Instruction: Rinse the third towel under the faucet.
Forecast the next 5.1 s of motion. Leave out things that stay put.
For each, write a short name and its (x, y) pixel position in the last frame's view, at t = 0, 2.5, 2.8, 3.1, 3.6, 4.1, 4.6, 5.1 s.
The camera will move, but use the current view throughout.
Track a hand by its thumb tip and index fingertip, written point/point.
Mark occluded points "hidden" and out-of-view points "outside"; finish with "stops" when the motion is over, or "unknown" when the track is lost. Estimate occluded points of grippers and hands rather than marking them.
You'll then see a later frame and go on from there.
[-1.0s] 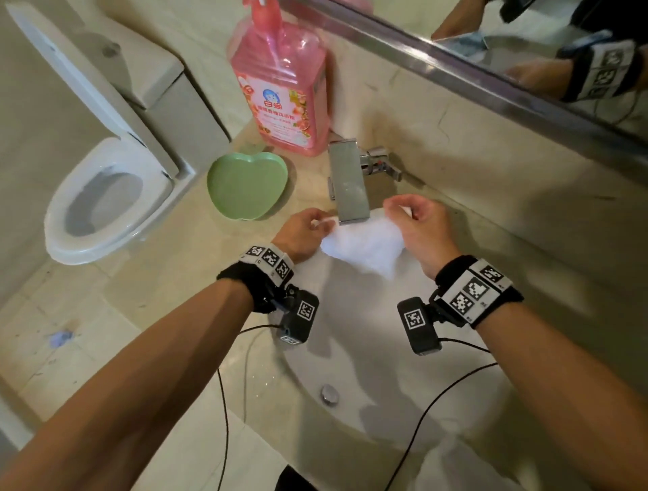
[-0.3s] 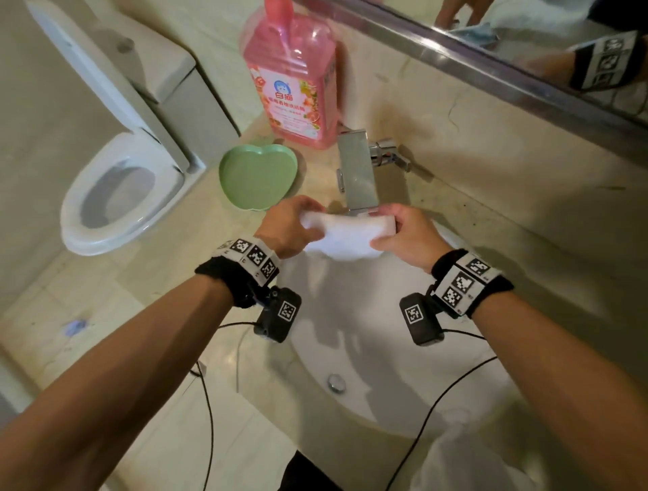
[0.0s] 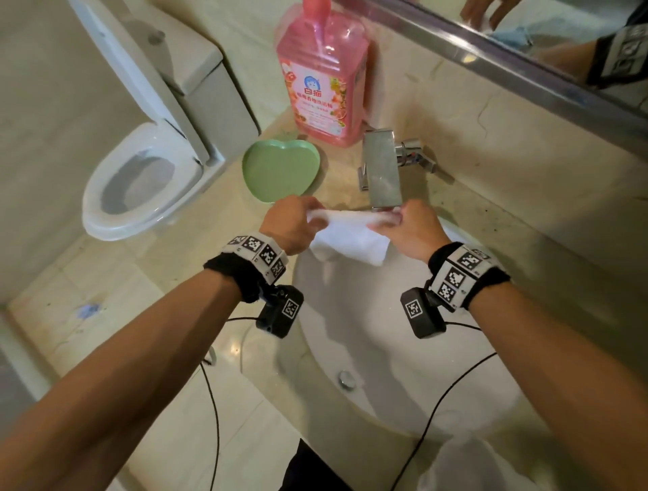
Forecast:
small white towel: (350, 235) (387, 239) (382, 232) (368, 232) (378, 231) (405, 241) (358, 235) (363, 226)
right hand: (371, 225)/(382, 226) (394, 243)/(395, 238) (381, 242)/(389, 227) (376, 241)/(358, 227) (374, 250)/(380, 223) (401, 241)/(413, 230) (383, 219)/(384, 216) (352, 245)/(361, 216)

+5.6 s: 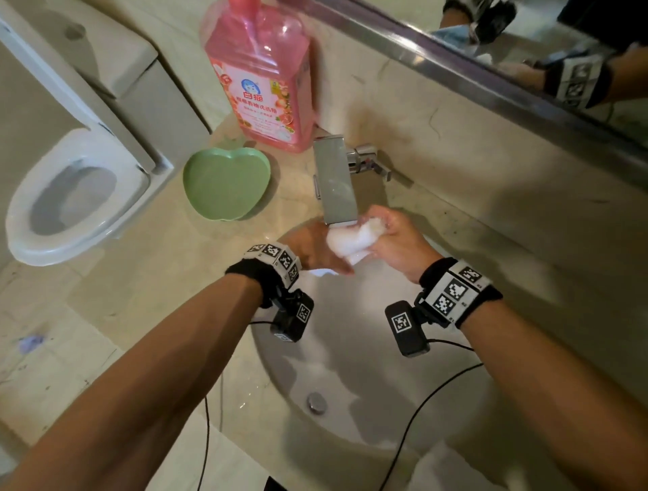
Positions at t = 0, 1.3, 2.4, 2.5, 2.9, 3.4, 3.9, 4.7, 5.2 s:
small white towel: (352, 241) (355, 239) (346, 250) (347, 249) (334, 247) (313, 260) (344, 244) (335, 241) (352, 242)
left hand: (350, 268)/(345, 248) (356, 246)/(352, 236) (336, 224)/(328, 234) (332, 225)/(315, 244) (322, 228)/(315, 246) (278, 259)/(286, 245) (336, 262)/(316, 223) (328, 250)/(323, 215) (345, 244)/(337, 231)
right hand: (363, 244)/(356, 233) (352, 252)/(356, 240) (364, 250)/(366, 236) (366, 250)/(370, 235) (360, 248)/(373, 255) (349, 254)/(329, 244) (364, 240)/(353, 221) (322, 264)/(321, 225) (345, 250)/(352, 231)

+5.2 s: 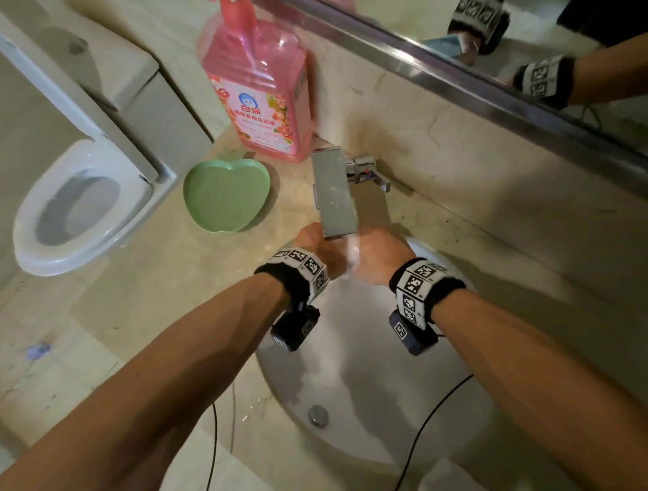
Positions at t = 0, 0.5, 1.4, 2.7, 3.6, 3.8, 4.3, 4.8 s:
small white towel: (352, 252) (332, 247) (337, 263) (298, 262) (337, 262) (335, 261) (332, 264) (348, 269)
left hand: (345, 255)/(338, 241) (316, 250)/(324, 219) (327, 249)/(318, 234) (282, 226)/(283, 233) (318, 236)/(309, 231) (330, 252)/(322, 235) (321, 269)/(326, 248) (328, 254)/(330, 247)
right hand: (345, 260)/(352, 240) (327, 265)/(329, 250) (345, 254)/(344, 231) (328, 271)/(332, 259) (358, 250)/(373, 253) (335, 257)/(339, 241) (316, 287)/(327, 246) (376, 244)/(359, 248)

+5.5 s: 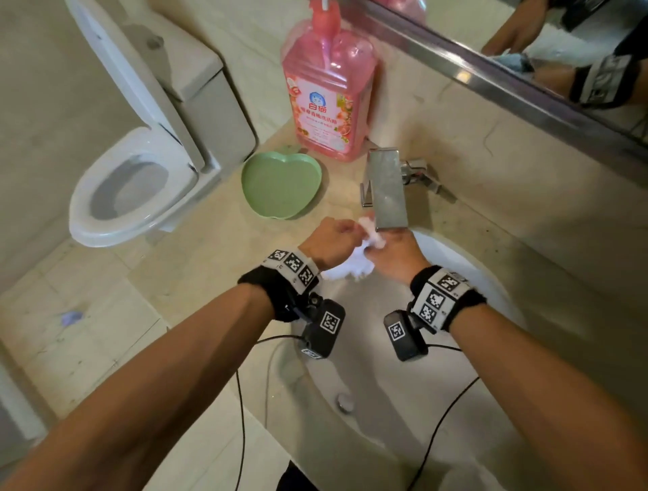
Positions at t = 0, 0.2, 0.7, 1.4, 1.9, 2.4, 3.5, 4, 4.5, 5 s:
small white towel: (358, 253) (370, 252) (393, 247) (391, 254) (365, 263) (364, 248) (357, 259) (363, 253) (392, 251) (370, 255)
left hand: (356, 238)/(360, 236) (363, 274)/(364, 231) (378, 247)/(380, 231) (392, 247)/(389, 233) (383, 252)/(373, 244) (368, 264)/(365, 240) (359, 240)/(354, 232) (353, 250)/(341, 226) (365, 245)/(378, 228) (326, 262)/(346, 256)
right hand: (371, 248)/(367, 233) (386, 245)/(372, 225) (389, 265)/(401, 244) (381, 261)/(391, 245) (385, 261)/(360, 245) (357, 269)/(367, 248) (365, 263)/(369, 249) (382, 246)/(383, 237) (415, 251)/(412, 233) (409, 246)/(389, 253)

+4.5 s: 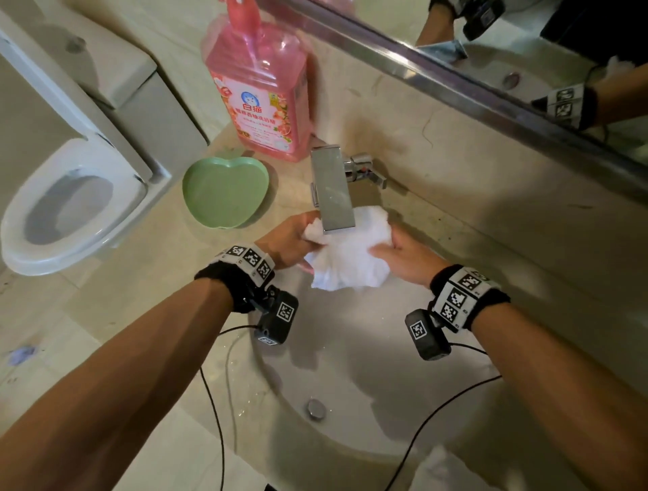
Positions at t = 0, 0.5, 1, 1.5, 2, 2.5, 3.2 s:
small white towel: (347, 250) (325, 257) (331, 253) (357, 245) (332, 247) (348, 246) (322, 251)
left hand: (320, 247)/(330, 228) (280, 269)/(301, 260) (313, 277)/(301, 236) (351, 260)/(352, 245) (323, 257)/(317, 227) (359, 239)/(360, 227) (316, 265)/(314, 238)
right hand: (370, 247)/(366, 230) (364, 243)/(342, 254) (355, 258)/(344, 226) (382, 248)/(368, 240) (321, 270)/(323, 249) (345, 254)/(350, 247) (328, 264)/(326, 248)

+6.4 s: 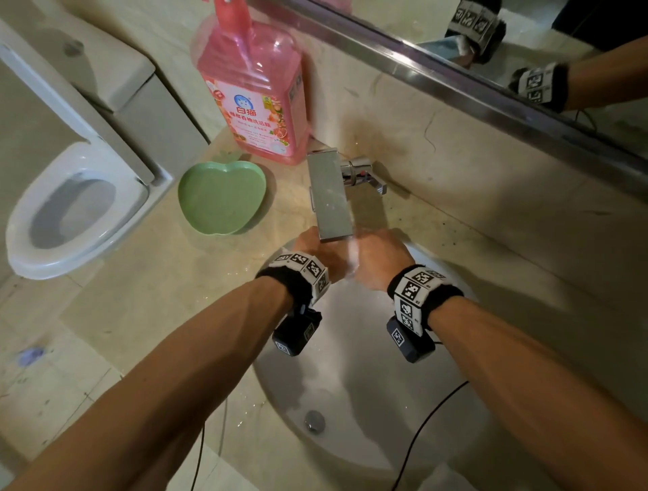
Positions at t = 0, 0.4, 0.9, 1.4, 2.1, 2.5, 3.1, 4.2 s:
small white towel: (351, 255) (335, 253) (339, 253) (340, 265) (325, 264) (345, 251) (315, 253) (331, 255)
left hand: (340, 263)/(330, 249) (337, 262)/(332, 240) (337, 272)/(320, 239) (326, 249)/(319, 239) (316, 257)/(322, 241) (347, 273)/(342, 257) (318, 278)/(312, 249) (328, 280)/(319, 243)
right hand: (341, 276)/(353, 267) (343, 270)/(322, 260) (336, 273)/(340, 238) (346, 272)/(361, 259) (335, 250)/(326, 226) (362, 257)/(353, 244) (333, 249)/(316, 234) (338, 267)/(332, 243)

